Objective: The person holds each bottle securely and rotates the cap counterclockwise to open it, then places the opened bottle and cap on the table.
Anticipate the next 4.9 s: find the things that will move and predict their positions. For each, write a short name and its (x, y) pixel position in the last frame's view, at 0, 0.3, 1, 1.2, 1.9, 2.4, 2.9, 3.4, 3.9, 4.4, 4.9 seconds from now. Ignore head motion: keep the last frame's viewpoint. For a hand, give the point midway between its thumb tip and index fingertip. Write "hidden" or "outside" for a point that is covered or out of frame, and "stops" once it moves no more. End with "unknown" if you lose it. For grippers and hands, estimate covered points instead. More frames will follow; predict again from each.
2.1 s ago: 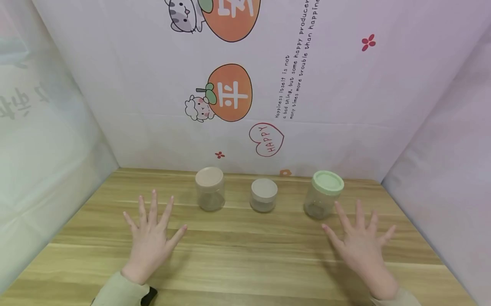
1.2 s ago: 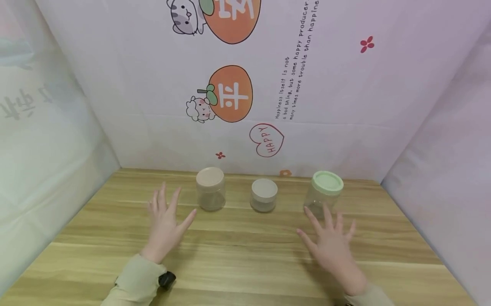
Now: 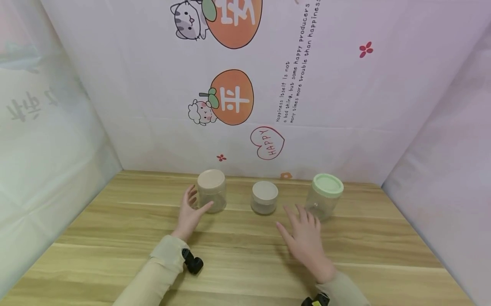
tall clear plastic jar: (213, 197) (213, 197) (212, 197) (212, 197) (215, 200) (214, 208) (217, 216) (222, 224) (229, 223) stops
beige screw lid: (211, 179) (211, 179) (211, 180) (211, 180) (214, 183) (213, 191) (217, 199) (226, 207) (241, 216) (244, 222) (245, 222)
left hand: (208, 194) (210, 193) (214, 191) (214, 190) (217, 192) (216, 199) (219, 206) (226, 214) (237, 222) (242, 225) (243, 225)
right hand: (286, 215) (281, 213) (266, 202) (262, 200) (251, 199) (248, 203) (246, 207) (249, 208) (246, 213) (243, 216) (244, 219)

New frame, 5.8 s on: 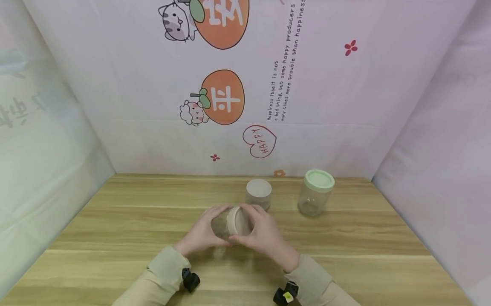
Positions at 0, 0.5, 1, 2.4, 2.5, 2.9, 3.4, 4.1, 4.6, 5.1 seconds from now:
right hand: (239, 221) (237, 226) (240, 232) (241, 217) (240, 217) (239, 219) (239, 226) (239, 230) (239, 234) (240, 235)

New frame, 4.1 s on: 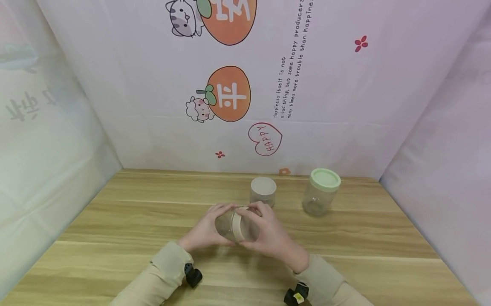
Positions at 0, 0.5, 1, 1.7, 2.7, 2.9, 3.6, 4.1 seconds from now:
tall clear plastic jar: (226, 224) (226, 224) (225, 224) (225, 222) (223, 222) (220, 222) (208, 219) (182, 213)
beige screw lid: (242, 226) (242, 225) (242, 225) (244, 226) (258, 228) (255, 231) (250, 237) (241, 239)
left hand: (242, 225) (241, 225) (240, 224) (238, 222) (229, 217) (225, 215) (214, 213) (188, 209)
right hand: (244, 228) (243, 232) (244, 233) (245, 233) (258, 233) (258, 236) (254, 243) (242, 241)

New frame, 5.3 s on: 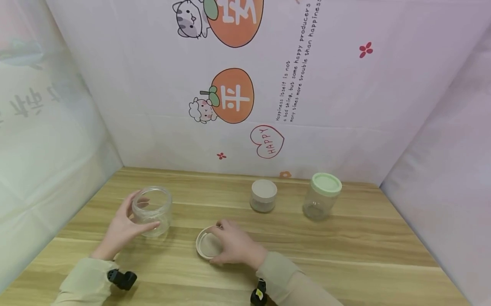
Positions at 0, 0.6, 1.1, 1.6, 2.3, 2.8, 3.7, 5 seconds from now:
tall clear plastic jar: (153, 212) (151, 213) (153, 213) (155, 213) (176, 205) (193, 200) (202, 195) (207, 193)
beige screw lid: (210, 243) (203, 244) (200, 243) stops
left hand: (157, 207) (156, 209) (156, 208) (159, 209) (180, 203) (197, 197) (206, 188) (209, 188)
right hand: (213, 247) (204, 247) (199, 245) (195, 244) (223, 236) (255, 230) (280, 231) (281, 230)

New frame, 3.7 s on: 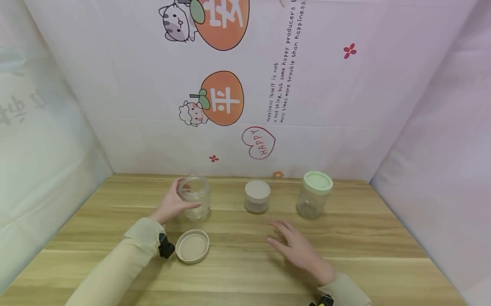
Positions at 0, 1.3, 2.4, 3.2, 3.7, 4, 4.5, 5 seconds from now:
left hand: (199, 191) (202, 191) (192, 189) (190, 194) (191, 201) (195, 203) (202, 205) (221, 201)
right hand: (273, 230) (275, 230) (274, 224) (274, 203) (269, 202) (268, 200) (262, 198) (258, 196)

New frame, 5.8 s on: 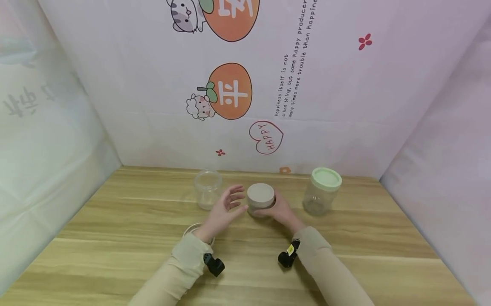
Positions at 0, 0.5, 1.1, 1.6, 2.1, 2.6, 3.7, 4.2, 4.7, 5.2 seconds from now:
short clear plastic jar: (260, 207) (261, 215) (263, 224) (266, 234) stops
off-white screw lid: (260, 194) (258, 201) (253, 217) (253, 230) (254, 232) (253, 233) (252, 226) (252, 227) (251, 231) (250, 232)
left hand: (250, 196) (254, 200) (252, 204) (258, 221) (264, 233) (263, 233) (261, 219) (260, 222) (259, 232) (259, 233)
right hand: (265, 201) (264, 207) (261, 222) (262, 233) stops

